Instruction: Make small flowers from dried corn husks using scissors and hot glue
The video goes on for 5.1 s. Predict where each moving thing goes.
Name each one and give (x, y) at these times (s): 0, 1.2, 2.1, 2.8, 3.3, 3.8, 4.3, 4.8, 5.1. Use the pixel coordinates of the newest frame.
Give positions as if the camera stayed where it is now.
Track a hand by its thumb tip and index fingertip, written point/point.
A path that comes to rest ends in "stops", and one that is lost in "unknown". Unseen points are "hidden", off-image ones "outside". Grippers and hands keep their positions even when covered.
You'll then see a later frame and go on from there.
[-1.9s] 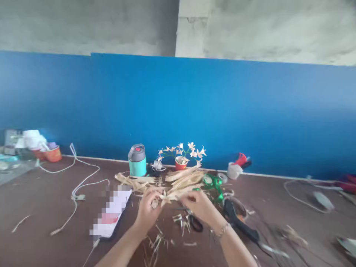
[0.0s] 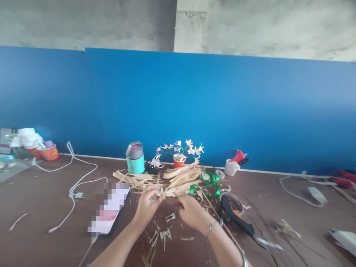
small corn husk flower: (161, 194) (156, 186) (160, 189) (165, 200) (165, 210) (168, 207) (170, 202) (170, 208) (170, 208)
left hand: (162, 195)/(161, 198) (155, 188)/(153, 192) (161, 195)/(161, 197) (164, 203)/(165, 204) (163, 206)/(167, 211) (163, 206)/(167, 209) (165, 202)/(167, 204) (163, 200)/(168, 201) (154, 197)/(160, 195)
right hand: (183, 209)/(176, 209) (155, 242)/(141, 235) (151, 240)/(150, 235) (158, 223)/(156, 227) (172, 204)/(170, 209) (189, 199)/(189, 208) (190, 198)/(187, 202) (195, 209)/(192, 202) (200, 214)/(193, 201)

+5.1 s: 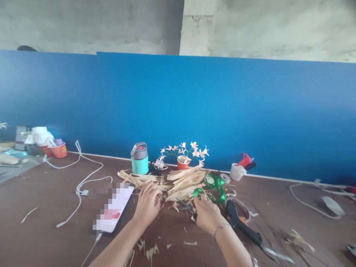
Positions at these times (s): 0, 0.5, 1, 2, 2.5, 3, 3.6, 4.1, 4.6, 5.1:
black-handled scissors: (190, 208) (190, 208) (196, 205) (197, 182) (203, 170) (213, 171) (240, 170) (228, 190) (195, 200) (194, 197)
narrow corn husk strips: hidden (158, 187) (160, 180) (138, 179) (143, 191) (140, 191) stops
broad dried corn husk: (184, 174) (184, 174) (184, 174) (184, 174) (184, 174) (183, 179) (188, 178) (184, 177) (182, 175) (154, 170)
left hand: (157, 198)/(163, 197) (157, 196)/(165, 191) (154, 190)/(160, 185) (139, 180)/(137, 171) (145, 183)/(146, 178) (166, 183)/(170, 174) (167, 175)/(171, 176) (159, 175)/(163, 173) (158, 175)/(162, 172) (160, 182)/(159, 181)
right hand: (203, 218)/(196, 205) (204, 215)/(198, 212) (204, 213)/(201, 212) (202, 186)/(201, 189) (206, 176)/(206, 178) (214, 176)/(209, 176) (223, 171)/(219, 173) (206, 186)/(202, 176) (196, 202)/(191, 204) (187, 196)/(184, 190)

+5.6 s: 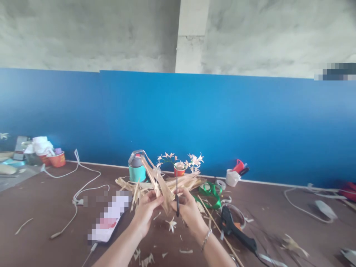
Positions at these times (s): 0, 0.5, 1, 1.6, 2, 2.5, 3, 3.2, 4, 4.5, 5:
black-handled scissors: (177, 196) (169, 196) (158, 215) (177, 197) (172, 201) (161, 212) (161, 212) (163, 212) (167, 207) (176, 199) (180, 196)
broad dried corn husk: (157, 184) (155, 180) (149, 186) (144, 193) (133, 196) (133, 198) (134, 199) (134, 199) (142, 194) (151, 192) (158, 185)
left hand: (165, 196)/(163, 194) (165, 199)/(162, 206) (161, 200)/(161, 201) (160, 199)/(160, 195) (154, 194)/(154, 190) (154, 196)/(154, 193) (155, 196)/(152, 193) (156, 198)/(154, 194) (157, 200)/(157, 195) (162, 203)/(165, 200) (162, 200)/(164, 200)
right hand: (169, 202)/(175, 195) (175, 209)/(170, 197) (169, 216)/(159, 211) (168, 203)/(174, 195) (163, 204)/(167, 202) (152, 218)/(155, 220) (152, 219)/(155, 224) (153, 218)/(158, 223) (157, 210)/(162, 211) (167, 207)/(171, 199) (169, 201)/(175, 195)

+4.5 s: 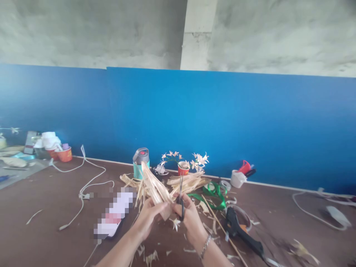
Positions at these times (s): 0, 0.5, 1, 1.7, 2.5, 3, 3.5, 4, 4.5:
black-handled scissors: (181, 198) (185, 195) (183, 197) (183, 197) (188, 199) (190, 197) (172, 206) stops
broad dried corn husk: (156, 190) (163, 183) (164, 184) (166, 187) (141, 181) (137, 171) (149, 178) (152, 182) (152, 182)
left hand: (167, 202)/(169, 198) (167, 198)/(168, 199) (167, 200)/(170, 194) (166, 200)/(167, 200) (136, 184)/(133, 186) (139, 183)/(139, 183) (159, 193)/(159, 192) stops
right hand: (171, 205)/(175, 198) (174, 200)/(179, 194) (173, 203)/(178, 195) (181, 202)/(178, 194) (198, 206)/(193, 199) (196, 205)/(194, 197) (167, 211)/(166, 208) (165, 214)/(164, 211) (165, 215)/(165, 212)

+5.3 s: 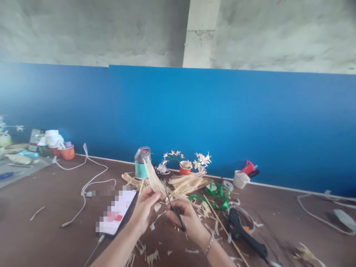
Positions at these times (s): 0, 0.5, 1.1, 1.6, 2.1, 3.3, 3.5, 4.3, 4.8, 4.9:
left hand: (163, 193)/(162, 192) (162, 194)/(165, 190) (162, 197)/(165, 196) (162, 197)/(164, 197) (163, 196)/(165, 187) (160, 194)/(158, 186) stops
right hand: (165, 216)/(166, 213) (166, 217)/(167, 214) (167, 220)/(168, 217) (169, 219)/(169, 218) (169, 222)/(168, 215) (166, 223)/(167, 217) (166, 223)/(168, 216) (166, 222)/(168, 220) (166, 218)/(167, 219) (167, 217)/(167, 218)

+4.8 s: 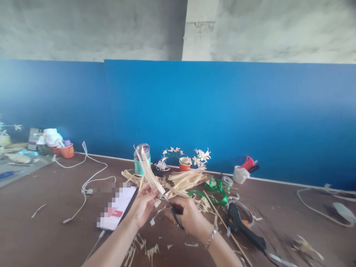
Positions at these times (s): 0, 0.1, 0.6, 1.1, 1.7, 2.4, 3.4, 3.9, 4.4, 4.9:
broad dried corn husk: (151, 174) (151, 174) (151, 175) (150, 174) (152, 177) (152, 177) (147, 173) (153, 174) (155, 174) (161, 178)
left hand: (159, 190)/(157, 182) (159, 190)/(157, 182) (161, 191)/(160, 186) (161, 190)/(160, 182) (163, 192)/(161, 181) (164, 193)/(164, 187) (154, 186)/(153, 184) (158, 187)/(159, 183) (158, 188)/(159, 185) (161, 193)/(163, 190)
right hand: (166, 214)/(167, 214) (167, 213)/(167, 214) (165, 213)/(165, 211) (164, 215)/(164, 212) (163, 212)/(162, 209) (164, 211)/(162, 207) (167, 218)/(168, 217) (173, 213)/(174, 216) stops

